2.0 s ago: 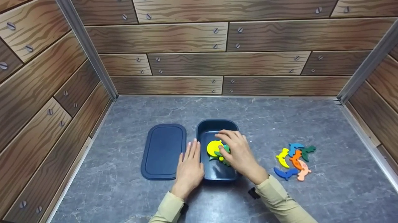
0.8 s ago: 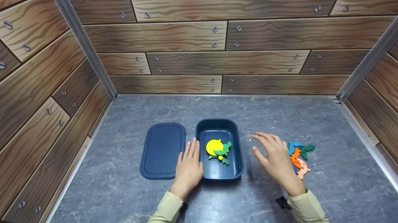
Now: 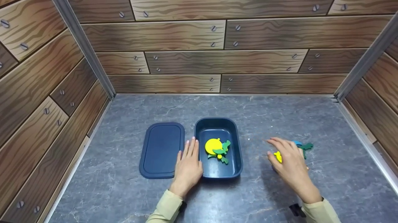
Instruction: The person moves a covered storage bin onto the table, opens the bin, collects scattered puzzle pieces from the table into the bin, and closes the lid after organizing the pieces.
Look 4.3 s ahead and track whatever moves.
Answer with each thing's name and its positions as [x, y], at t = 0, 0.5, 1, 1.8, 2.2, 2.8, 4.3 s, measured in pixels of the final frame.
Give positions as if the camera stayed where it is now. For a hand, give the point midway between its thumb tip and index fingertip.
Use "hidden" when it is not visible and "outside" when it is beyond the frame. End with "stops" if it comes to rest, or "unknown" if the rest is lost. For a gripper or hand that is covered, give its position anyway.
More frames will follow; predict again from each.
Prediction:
dark blue puzzle piece: [280, 170] [280, 170] [280, 170] [280, 171] [280, 171] [279, 169] [263, 156]
right hand: [271, 149] [275, 154] [278, 165] [277, 171] [278, 171] [276, 169] [261, 156]

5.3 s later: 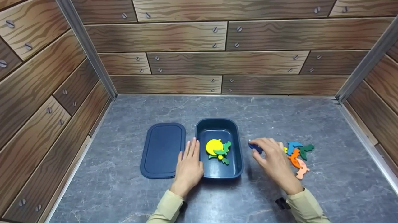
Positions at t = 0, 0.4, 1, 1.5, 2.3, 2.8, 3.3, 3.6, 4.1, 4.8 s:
dark blue puzzle piece: [256, 147] [253, 142] [239, 137] [229, 136] [219, 139] [211, 146] stops
right hand: [255, 148] [252, 143] [239, 139] [228, 138] [219, 140] [218, 142] [234, 143] [246, 144] [260, 145] [278, 151]

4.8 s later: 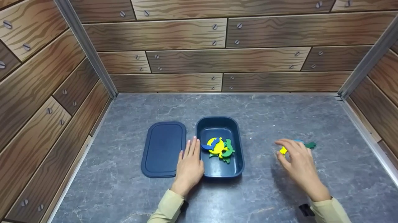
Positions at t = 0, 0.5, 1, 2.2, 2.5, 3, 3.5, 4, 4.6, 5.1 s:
yellow curved puzzle piece: [283, 151] [283, 151] [281, 156] [281, 156] [281, 157] [279, 155] [278, 152] [279, 151] [276, 148] [272, 144]

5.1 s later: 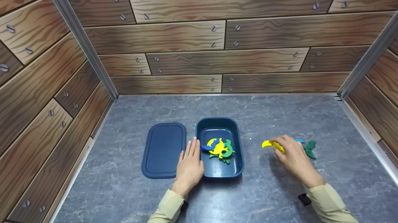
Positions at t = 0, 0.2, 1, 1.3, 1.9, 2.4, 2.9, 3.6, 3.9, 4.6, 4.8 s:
yellow curved puzzle piece: [271, 144] [269, 143] [260, 137] [256, 136] [244, 134] [233, 134] [223, 135] [214, 138] [208, 167] stops
right hand: [275, 148] [273, 146] [265, 141] [260, 139] [250, 138] [242, 138] [233, 139] [226, 141] [225, 141] [238, 142] [244, 143]

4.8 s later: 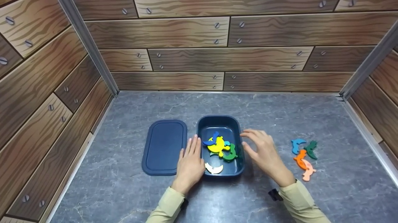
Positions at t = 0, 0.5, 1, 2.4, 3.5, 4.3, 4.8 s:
pink puzzle piece: [309, 170] [309, 170] [309, 170] [309, 170] [310, 169] [306, 166] [305, 161]
right hand: [245, 141] [261, 144] [275, 148] [302, 163] [306, 169] [308, 168] [306, 163]

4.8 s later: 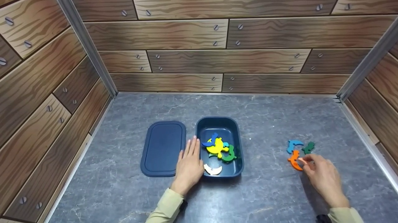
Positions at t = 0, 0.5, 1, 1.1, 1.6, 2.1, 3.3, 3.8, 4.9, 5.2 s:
pink puzzle piece: [303, 162] [298, 154] [290, 148] [288, 147] [282, 143] [274, 139] [241, 136] [228, 139] [230, 156] [230, 156]
right hand: [304, 164] [300, 158] [294, 152] [292, 151] [287, 147] [280, 142] [247, 140] [234, 143] [242, 149] [253, 150]

